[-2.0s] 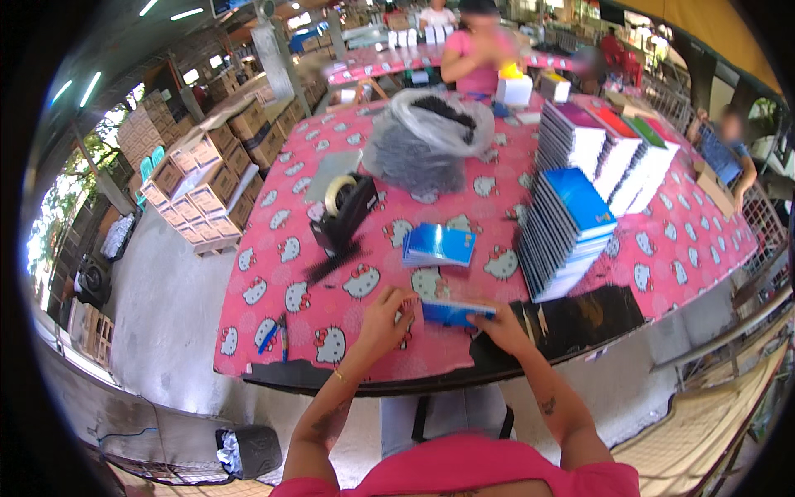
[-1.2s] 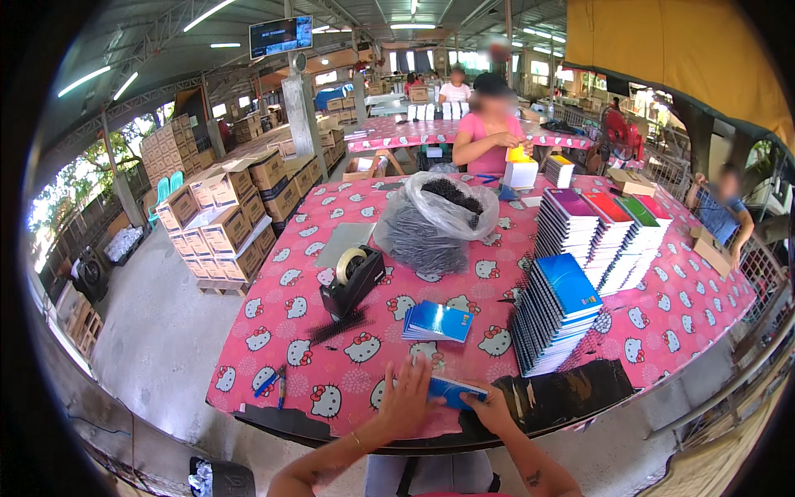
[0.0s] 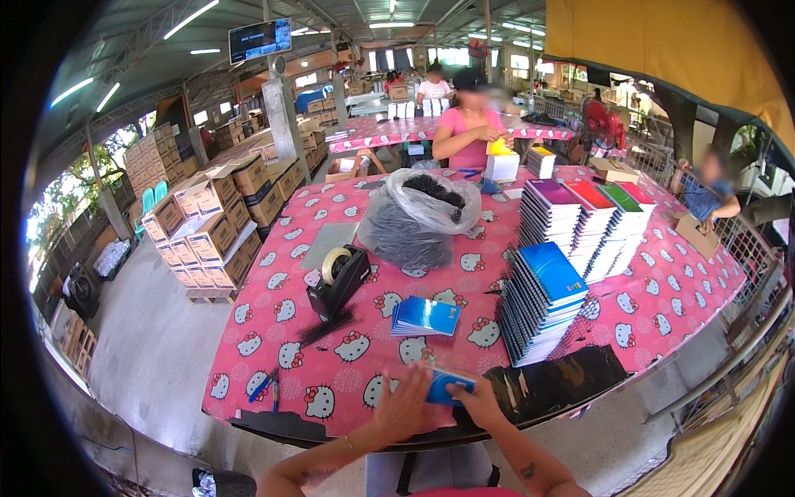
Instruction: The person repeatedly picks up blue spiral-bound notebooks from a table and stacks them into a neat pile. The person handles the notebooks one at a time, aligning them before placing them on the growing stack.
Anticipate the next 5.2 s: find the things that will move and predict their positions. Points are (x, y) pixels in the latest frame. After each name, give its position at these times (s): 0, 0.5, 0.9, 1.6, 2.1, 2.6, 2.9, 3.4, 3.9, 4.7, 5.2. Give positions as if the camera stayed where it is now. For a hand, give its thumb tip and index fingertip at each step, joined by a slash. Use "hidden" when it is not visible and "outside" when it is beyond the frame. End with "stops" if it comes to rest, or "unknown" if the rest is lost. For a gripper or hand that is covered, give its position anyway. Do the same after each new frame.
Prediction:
blue spiral notebook: (445, 386) (441, 385) (445, 382) (452, 391) (454, 393) (543, 276) (553, 267) stops
blue spiral notebook: (429, 316) (429, 316) (429, 316) (429, 316) (429, 316) (429, 316) (429, 316) (429, 316) (429, 316) (443, 369) (438, 377)
left hand: (437, 398)/(424, 361) (443, 409)/(434, 369) (457, 405)/(446, 364) (458, 389)/(457, 377) (454, 392)/(453, 380) (546, 255)/(549, 224) (548, 249)/(540, 235) (546, 239)/(530, 241) (504, 255)/(500, 244) (419, 368)/(416, 347) (334, 324)/(332, 316)
right hand: (447, 388)/(444, 373) (448, 390)/(442, 380) (449, 392)/(442, 379) (457, 395)/(455, 380) (470, 386)/(472, 379) (564, 290)/(570, 257) (577, 269)/(578, 255) (574, 263)/(579, 250) (539, 282)/(546, 271) (451, 376)/(453, 362) (446, 382)/(442, 370)

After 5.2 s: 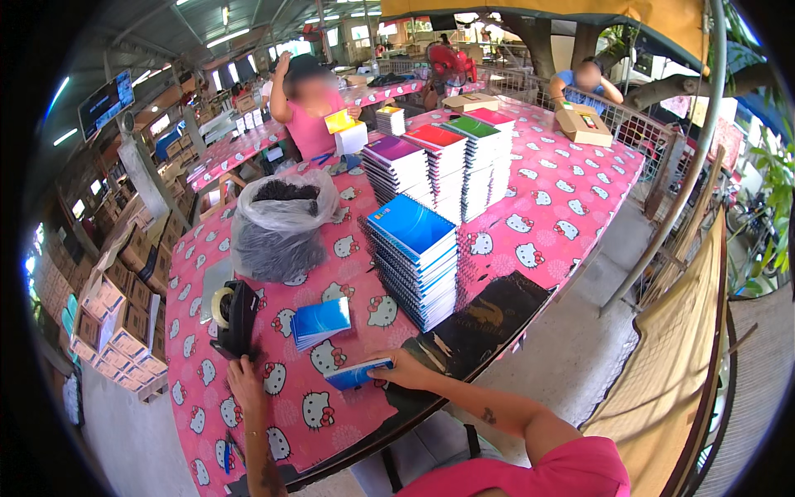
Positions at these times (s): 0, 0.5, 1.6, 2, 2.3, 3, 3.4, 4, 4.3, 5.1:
black spiral binding coil: (245, 364) (310, 388) (316, 387) (313, 390) (298, 392) (311, 394) (311, 396) (311, 392) (319, 385) (324, 377)
left hand: (249, 366)/(245, 360) (315, 386)/(316, 382) (322, 385)/(319, 378) (319, 384)/(319, 386) (309, 381)/(308, 383) (323, 384)/(319, 382) (321, 386)/(319, 386) (322, 383)/(318, 382) (332, 387)/(324, 383) (331, 379)/(329, 374)

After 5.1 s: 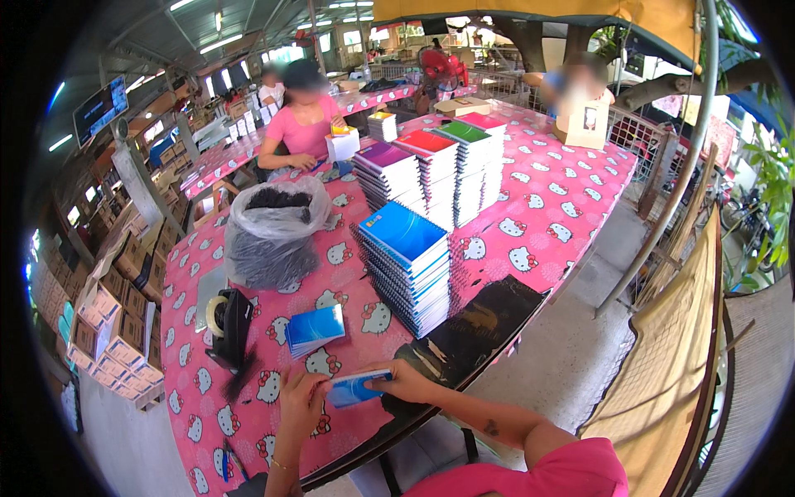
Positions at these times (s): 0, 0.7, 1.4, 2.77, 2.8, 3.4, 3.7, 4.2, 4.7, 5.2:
left hand: (326, 386)/(325, 381) (320, 395)/(320, 394) (352, 402)/(340, 383) (363, 403)/(325, 375) (363, 398)/(326, 370) (355, 400)/(345, 392) (380, 411)/(344, 384) (377, 406)/(338, 375) (384, 400)/(355, 371) (377, 398)/(362, 379)
right hand: (367, 387)/(354, 375) (372, 390)/(359, 378) (372, 385)/(362, 372) (360, 397)/(357, 389) (362, 394)/(358, 386) (370, 400)/(360, 390) (366, 393)/(359, 384) (353, 390)/(343, 377) (363, 388)/(350, 375) (367, 391)/(355, 385)

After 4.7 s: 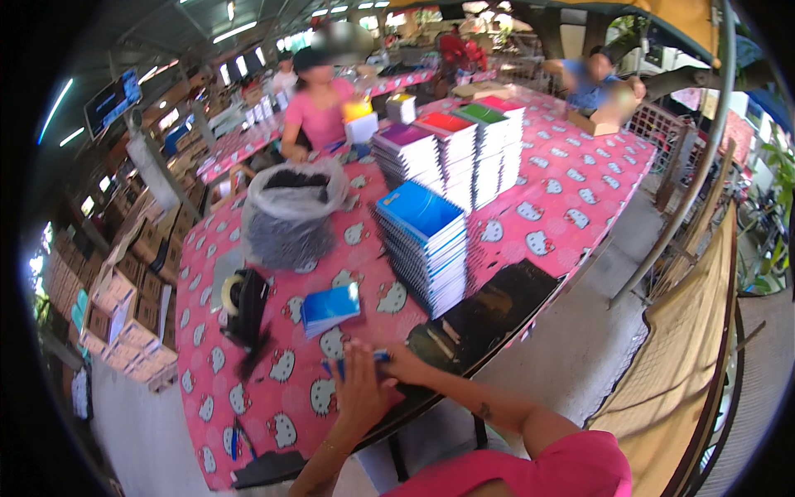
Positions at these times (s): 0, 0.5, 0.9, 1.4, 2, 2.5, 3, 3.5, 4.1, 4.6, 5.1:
blue spiral notebook: (358, 364) (356, 375) (368, 370) (368, 371) (371, 199) (414, 210) stops
blue spiral notebook: (330, 304) (330, 304) (330, 304) (330, 304) (330, 304) (330, 304) (325, 308) (378, 353) (376, 356) stops
black spiral binding coil: hidden hidden hidden hidden hidden hidden hidden hidden hidden (261, 353) (318, 377)
left hand: (395, 381)/(367, 351) (387, 379)/(374, 359) (373, 365)/(368, 358) (373, 367)/(364, 360) (360, 243)/(364, 226) (358, 271)/(359, 250) (331, 325)/(330, 316) (359, 357)/(343, 339) (269, 359)/(263, 353) (272, 347)/(265, 345) (324, 369)/(320, 362)
right hand: (374, 369)/(362, 356) (378, 372)/(367, 365) (385, 362)/(377, 349) (390, 359)/(387, 354) (450, 241)/(468, 201) (485, 231)/(498, 196) (383, 338)/(375, 320) (382, 353)/(381, 331) (383, 356)/(378, 345) (383, 359)/(377, 352) (381, 359)/(372, 349)

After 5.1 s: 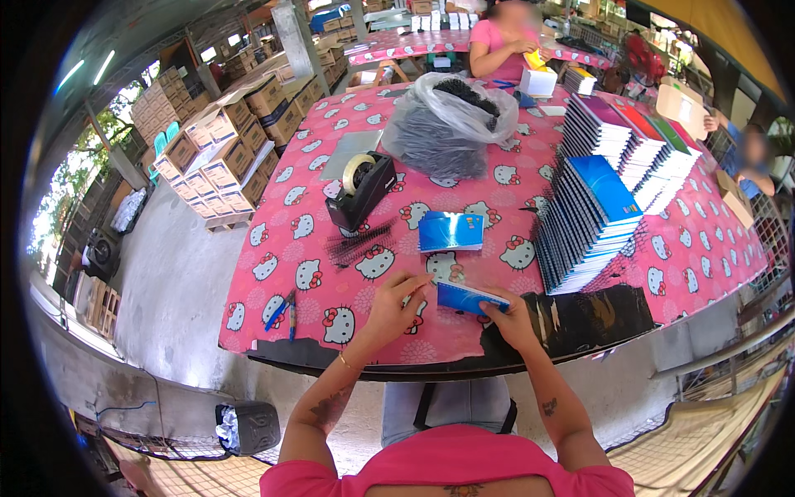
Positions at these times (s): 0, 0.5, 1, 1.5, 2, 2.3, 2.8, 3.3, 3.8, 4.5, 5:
blue spiral notebook: (471, 299) (476, 302) (477, 312) (480, 312) (482, 312) (480, 316) (477, 315) (476, 311) (481, 317) (471, 306) (476, 316)
black spiral binding coil: (414, 292) (421, 290) (437, 292) (438, 288) (443, 290) (439, 294) hidden hidden hidden hidden hidden
left hand: (424, 287)/(425, 278) (433, 290)/(435, 279) (445, 298)/(441, 276) (444, 296)/(446, 287) (450, 300)/(450, 286) (450, 307)/(445, 295) (457, 316)/(440, 271) (470, 331)/(452, 283) (458, 316)/(454, 306) (481, 346)/(466, 302) (467, 321)/(465, 297)
right hand: (481, 305)/(477, 291) (481, 308)/(478, 296) (476, 313)/(473, 300) (477, 310)/(472, 294) (478, 311)/(474, 296) (476, 314)/(471, 298) (470, 311)/(467, 292) (472, 310)/(473, 287) (468, 324)/(465, 308) (469, 314)/(468, 294) (465, 322)/(464, 311)

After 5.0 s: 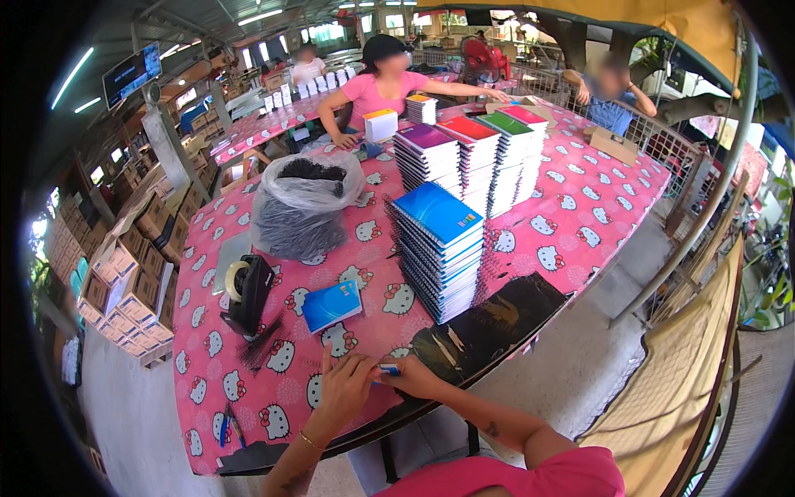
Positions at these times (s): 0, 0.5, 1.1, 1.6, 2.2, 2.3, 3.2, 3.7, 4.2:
blue spiral notebook: (379, 370) (380, 365) (377, 372) (384, 372) (390, 355) (399, 351) (446, 207) stops
blue spiral notebook: (333, 304) (333, 304) (333, 304) (333, 304) (333, 304) (333, 304) (333, 304) (331, 303) (374, 354)
left hand: (378, 377)/(368, 356) (381, 370)/(375, 353) (383, 366)/(379, 356) (387, 371)/(385, 358) (385, 355)/(386, 340) (392, 351)/(392, 334) (417, 178)/(407, 169) (335, 325)/(339, 312) (295, 341)/(290, 333)
right hand: (381, 377)/(375, 368) (379, 372)/(375, 360) (395, 363)/(391, 353) (397, 358)/(400, 353) (402, 347)/(400, 333) (407, 347)/(407, 327) (470, 205)/(468, 182) (425, 261)/(413, 234) (391, 353)/(388, 332)

